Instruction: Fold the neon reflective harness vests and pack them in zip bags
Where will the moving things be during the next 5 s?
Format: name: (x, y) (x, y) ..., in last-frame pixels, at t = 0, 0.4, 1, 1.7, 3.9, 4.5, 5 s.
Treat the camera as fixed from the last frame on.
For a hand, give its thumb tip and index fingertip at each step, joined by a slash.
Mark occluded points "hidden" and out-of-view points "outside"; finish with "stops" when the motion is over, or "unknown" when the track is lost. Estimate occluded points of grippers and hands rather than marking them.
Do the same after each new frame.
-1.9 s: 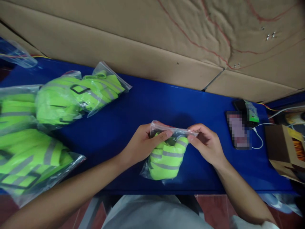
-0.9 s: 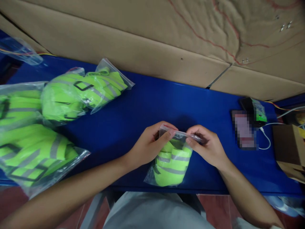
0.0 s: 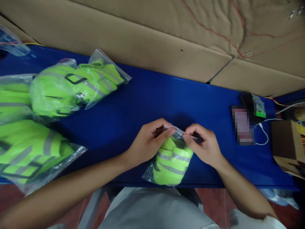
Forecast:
neon vest sealed in zip bag: (172, 160) (173, 161) (171, 168) (178, 157) (272, 149) (276, 162) (276, 162)
neon reflective harness vest: (33, 151) (33, 151) (33, 151) (33, 151) (33, 151) (143, 128) (158, 118)
clear zip bag: (39, 156) (39, 156) (39, 156) (39, 156) (39, 156) (145, 131) (160, 124)
left hand: (176, 130)/(175, 133) (175, 131)/(180, 133) (176, 138)/(182, 140) (167, 172)/(157, 140) (81, 172)/(27, 153) (145, 161)/(154, 152) (155, 136)/(169, 126)
right hand: (184, 135)/(186, 139) (182, 136)/(182, 137) (183, 143)/(183, 142) (209, 146)/(197, 136) (251, 151)/(287, 153) (172, 158)/(163, 146) (176, 137)/(174, 124)

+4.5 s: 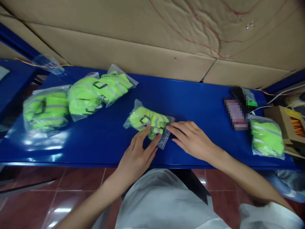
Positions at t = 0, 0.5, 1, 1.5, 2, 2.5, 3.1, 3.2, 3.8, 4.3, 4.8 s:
neon reflective harness vest: (149, 122) (161, 112) (161, 108) (168, 107) (168, 108) (167, 106) (170, 119) (171, 122) (173, 134) (201, 105) (199, 95)
clear zip bag: (151, 125) (163, 117) (164, 112) (172, 113) (173, 114) (174, 112) (177, 121) (177, 124) (178, 133) (117, 121) (59, 145)
left hand: (152, 146)/(159, 136) (160, 125)/(170, 116) (163, 114)/(157, 108) (165, 117)/(161, 122) (172, 130)/(168, 137) (171, 135)/(170, 119) (166, 127)/(174, 111) (169, 132)/(178, 117) (169, 144)/(180, 126) (114, 134)/(97, 118) (105, 122)/(92, 102)
right hand: (174, 140)/(166, 130) (177, 125)/(174, 114) (179, 126)/(175, 123) (174, 124)/(177, 126) (177, 128)/(180, 129) (185, 119)/(190, 121) (175, 129)/(178, 114) (173, 130)/(174, 118) (170, 136)/(168, 122) (201, 105)/(199, 102) unknown

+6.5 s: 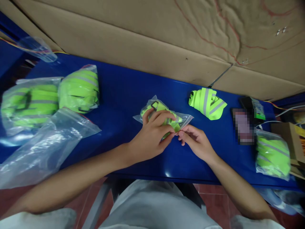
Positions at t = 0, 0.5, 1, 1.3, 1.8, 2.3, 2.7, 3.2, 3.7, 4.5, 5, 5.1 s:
neon reflective harness vest: (161, 116) (161, 117) (160, 117) (160, 117) (163, 119) (164, 125) (172, 130) (176, 131) (176, 133) (185, 131) (195, 144) (191, 136)
clear zip bag: (165, 118) (164, 119) (165, 119) (164, 119) (167, 121) (169, 128) (175, 131) (179, 132) (179, 134) (181, 131) (153, 150) (146, 145)
left hand: (172, 132)/(173, 137) (173, 134)/(172, 139) (178, 137)/(173, 137) (175, 135)/(171, 137) (159, 119)/(160, 122) (166, 147)/(174, 114) (167, 154)/(183, 120) (173, 144)/(182, 120) (175, 146)/(186, 126) (170, 140)/(176, 115) (145, 164)/(135, 134) (137, 163)/(128, 136)
right hand: (178, 133)/(177, 136) (177, 136)/(176, 137) (177, 136)/(175, 137) (176, 137)/(173, 139) (182, 136)/(190, 147) (177, 135)/(176, 132) (179, 136)/(178, 126) (179, 141)/(182, 130) (176, 144)/(177, 132) (187, 137)/(186, 127) (202, 138)/(200, 138) (202, 135)/(200, 134)

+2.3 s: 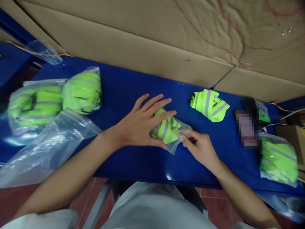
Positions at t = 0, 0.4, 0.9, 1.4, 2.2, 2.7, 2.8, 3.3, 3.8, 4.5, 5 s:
clear zip bag: (51, 146) (51, 146) (51, 146) (51, 146) (51, 146) (51, 146) (51, 146) (51, 146) (56, 136) (61, 133) (61, 133)
neon reflective harness vest: (165, 127) (173, 132) (178, 133) (177, 135) (186, 134) (196, 147) (193, 139) (204, 113) (212, 104) stops
clear zip bag: (171, 130) (177, 133) (181, 135) (181, 137) (183, 134) (152, 154) (145, 148) (129, 136) (110, 125) stops
neon reflective harness vest: (82, 92) (82, 92) (82, 92) (82, 92) (82, 92) (82, 92) (82, 92) (82, 92) (82, 92) (97, 84) (142, 110)
clear zip bag: (82, 91) (82, 91) (82, 91) (82, 91) (82, 91) (82, 91) (82, 91) (82, 91) (82, 91) (98, 83) (143, 110)
left hand: (167, 149)/(175, 116) (169, 157)/(185, 122) (175, 146)/(184, 122) (176, 149)/(188, 128) (171, 143)/(178, 117) (145, 167)/(136, 136) (137, 165)/(129, 138) (129, 149)/(107, 128) (61, 135)/(22, 117) (89, 88)/(87, 77) unknown
right hand: (179, 137)/(177, 135) (180, 138)/(179, 128) (180, 143)/(184, 132) (178, 147)/(178, 135) (188, 140)/(187, 129) (204, 141)/(202, 140) (205, 138)/(202, 137) (235, 118)/(236, 104) (181, 137)/(178, 126) (153, 162)/(146, 152) (160, 149)/(155, 138)

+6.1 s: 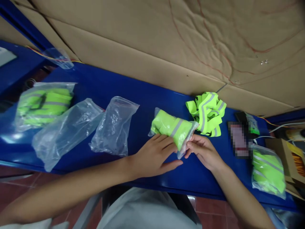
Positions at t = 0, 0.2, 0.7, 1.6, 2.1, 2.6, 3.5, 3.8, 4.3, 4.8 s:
neon reflective harness vest: (173, 129) (171, 129) (173, 129) (170, 125) (168, 128) (168, 130) (163, 139) (170, 147) (177, 144) (224, 121)
clear zip bag: (175, 131) (174, 132) (175, 131) (172, 128) (169, 129) (171, 131) (166, 141) (173, 147) (179, 144) (172, 123)
left hand: (182, 164)/(176, 154) (184, 165)/(171, 154) (174, 153)/(175, 153) (168, 145)/(164, 152) (176, 154)/(171, 157) (168, 148)/(176, 123) (171, 149)/(179, 133) (173, 155)/(185, 140) (173, 150)/(186, 136) (165, 129)/(160, 107)
right hand: (186, 143)/(185, 144) (177, 150)/(180, 152) (179, 150)/(178, 150) (183, 146)/(187, 154) (181, 145)/(178, 144) (181, 146)/(179, 135) (178, 158)/(174, 144) (177, 158)/(175, 142) (180, 148)/(181, 140) (231, 129)/(234, 130)

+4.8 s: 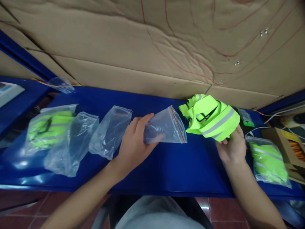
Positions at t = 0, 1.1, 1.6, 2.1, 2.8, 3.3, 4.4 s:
clear zip bag: (72, 144) (88, 112) (82, 110) stops
clear zip bag: (111, 132) (126, 105) stops
neon reflective harness vest: (213, 118) (174, 115) stops
clear zip bag: (165, 127) (109, 101) (101, 106) stops
neon vest in zip bag: (49, 129) (49, 129) (52, 127) (129, 158) (168, 134) (167, 136) (174, 144)
left hand: (159, 133)/(152, 115) (126, 113)/(106, 95) (59, 119)/(36, 110) (116, 174)/(117, 161) (177, 155)/(169, 149) (173, 155)/(171, 156) (170, 150)/(176, 133)
right hand: (219, 125)/(223, 125) (181, 150)/(177, 148) (181, 152)/(178, 151) (179, 160)/(173, 148) (177, 147)/(183, 134) (179, 155)/(183, 146) (179, 153)/(179, 142)

